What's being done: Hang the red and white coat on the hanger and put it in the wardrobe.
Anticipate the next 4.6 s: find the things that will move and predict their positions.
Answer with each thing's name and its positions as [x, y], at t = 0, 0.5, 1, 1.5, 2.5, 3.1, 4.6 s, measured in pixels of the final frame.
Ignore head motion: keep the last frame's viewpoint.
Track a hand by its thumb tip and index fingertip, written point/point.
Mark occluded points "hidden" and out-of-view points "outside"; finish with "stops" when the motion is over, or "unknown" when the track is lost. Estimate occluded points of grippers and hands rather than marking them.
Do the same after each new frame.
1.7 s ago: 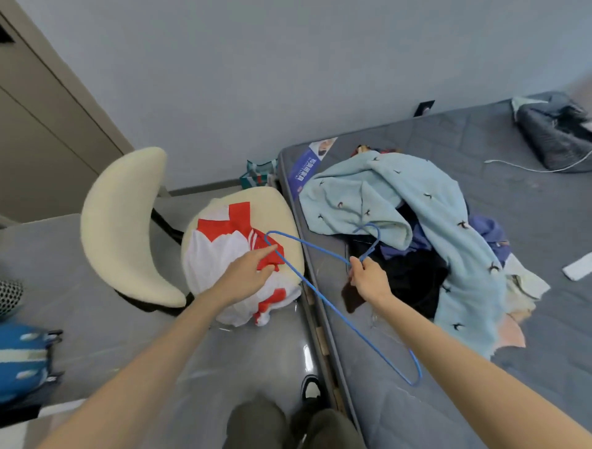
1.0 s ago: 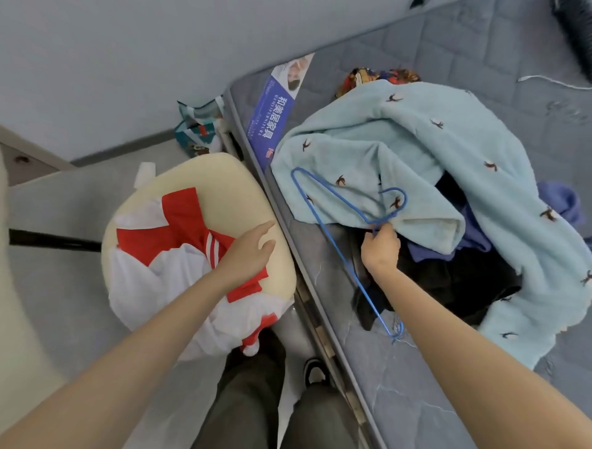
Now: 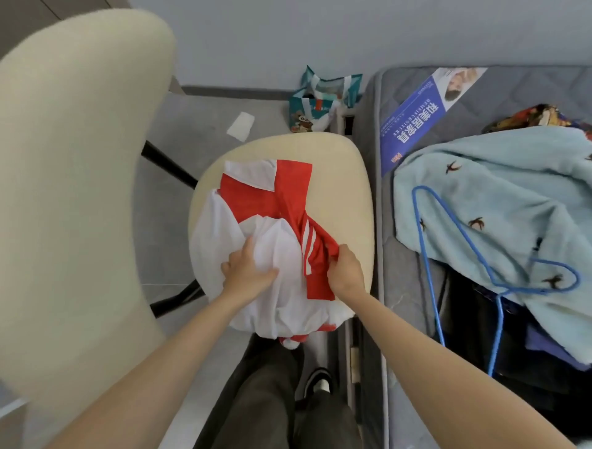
red and white coat: [273, 248] [289, 246] [280, 244] [318, 276] hidden hidden [417, 316]
left hand: [276, 265]/[249, 233] [305, 256]/[274, 228] [283, 257]/[282, 251] [287, 304]/[270, 244] unknown
right hand: [337, 252]/[334, 253] [406, 168]/[405, 156] [312, 246]/[311, 247] [386, 219]/[364, 212] unknown

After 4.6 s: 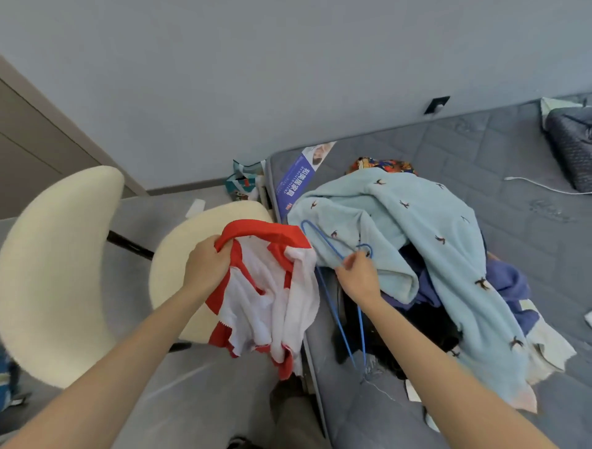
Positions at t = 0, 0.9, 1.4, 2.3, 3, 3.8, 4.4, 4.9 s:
blue clothes hanger: [346, 262] [331, 247] [309, 299] outside hidden hidden hidden hidden
red and white coat: [266, 287] [253, 291] [198, 359] outside hidden hidden hidden hidden
left hand: [227, 235]/[233, 245] [209, 255]/[216, 252] [144, 305]/[152, 298] outside unknown
right hand: [339, 270]/[345, 266] [334, 244]/[329, 251] [295, 341]/[303, 323] outside unknown

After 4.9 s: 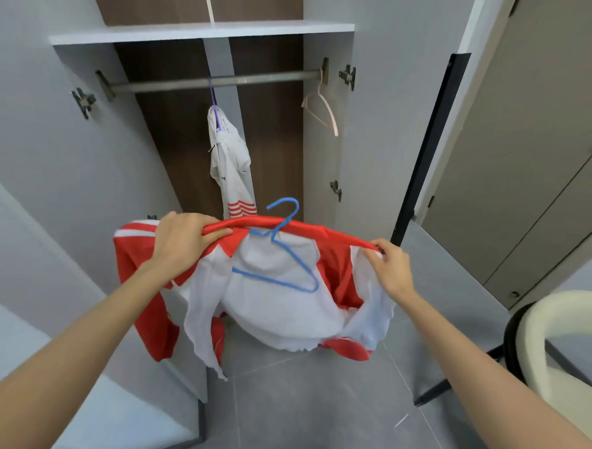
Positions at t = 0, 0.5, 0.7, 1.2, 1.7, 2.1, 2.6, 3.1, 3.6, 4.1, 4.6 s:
blue clothes hanger: [274, 235] [297, 207] [315, 220] [486, 336] outside outside outside outside outside stops
red and white coat: [264, 292] [293, 284] [308, 299] [416, 405] outside outside outside outside outside outside outside
left hand: [233, 227]/[224, 231] [248, 210]/[242, 238] [264, 216]/[262, 246] [425, 299]/[409, 315] outside outside outside outside outside outside outside/[587, 386]
right hand: [364, 249]/[363, 252] [334, 206]/[338, 211] [348, 228]/[349, 227] [513, 353]/[522, 360] outside outside outside outside outside outside outside

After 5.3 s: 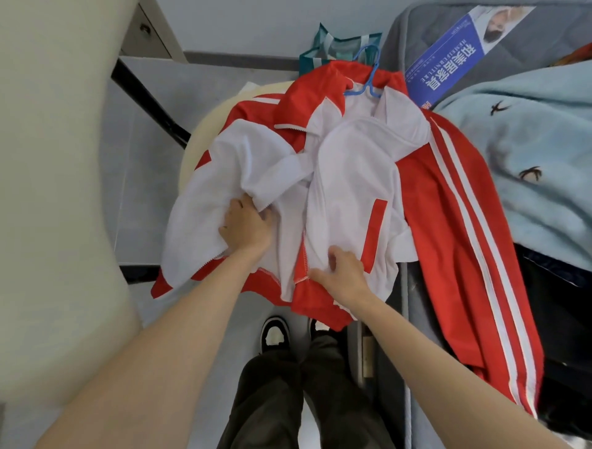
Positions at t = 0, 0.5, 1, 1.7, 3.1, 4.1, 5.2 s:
red and white coat: [324, 199] [338, 193] [325, 191] [322, 189] [316, 196] [333, 199] [332, 196]
left hand: [264, 204]/[250, 204] [313, 89]/[315, 109] [279, 263]/[273, 270] [267, 227]/[267, 229] [267, 252]/[266, 254] [304, 269]/[304, 267] [302, 278]/[302, 287]
right hand: [307, 268]/[323, 264] [409, 184]/[417, 176] [320, 272]/[313, 273] [284, 275]/[280, 279] [283, 270]/[282, 276] [314, 285]/[307, 274] [310, 290]/[310, 286]

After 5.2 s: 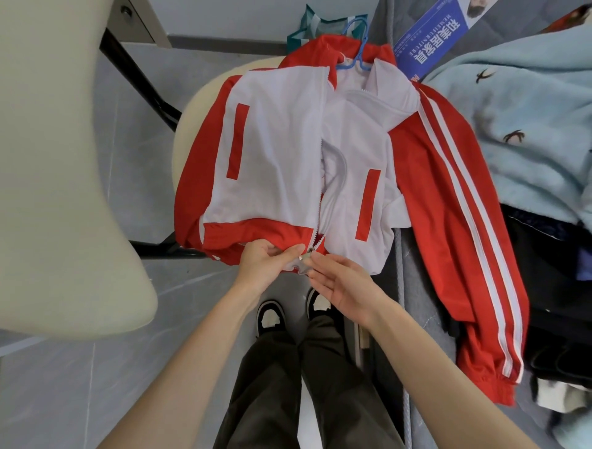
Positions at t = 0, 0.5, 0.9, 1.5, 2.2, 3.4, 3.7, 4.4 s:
red and white coat: [328, 162] [322, 163] [322, 161] [315, 166] stops
left hand: [302, 244]/[302, 253] [296, 247]/[295, 255] [293, 247]/[291, 257] [285, 247]/[285, 252] [277, 252]/[277, 256] [274, 251]/[269, 258] stops
right hand: [310, 254]/[309, 254] [298, 268]/[308, 255] [300, 252]/[301, 248] [300, 245]/[297, 246] [292, 256]/[294, 256] [287, 250]/[286, 248] [281, 254]/[284, 246] [297, 245]/[298, 248]

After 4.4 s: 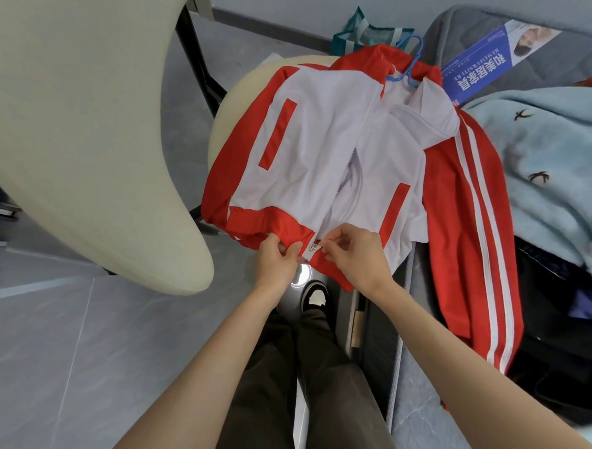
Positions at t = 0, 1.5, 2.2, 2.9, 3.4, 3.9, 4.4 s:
blue clothes hanger: [406, 76] [406, 76] [406, 76] [406, 76] [413, 47] outside hidden
red and white coat: [352, 171] [357, 169] [368, 161] [366, 164] [368, 146] [437, 131] hidden
left hand: [299, 243]/[295, 247] [337, 155]/[329, 147] [359, 131]/[350, 141] [362, 135]/[350, 140] [365, 117]/[351, 122] [342, 17]/outside unknown
right hand: [325, 240]/[325, 243] [368, 118]/[364, 124] [393, 85]/[388, 89] [419, 63]/[412, 66] [417, 58]/[418, 53] outside unknown

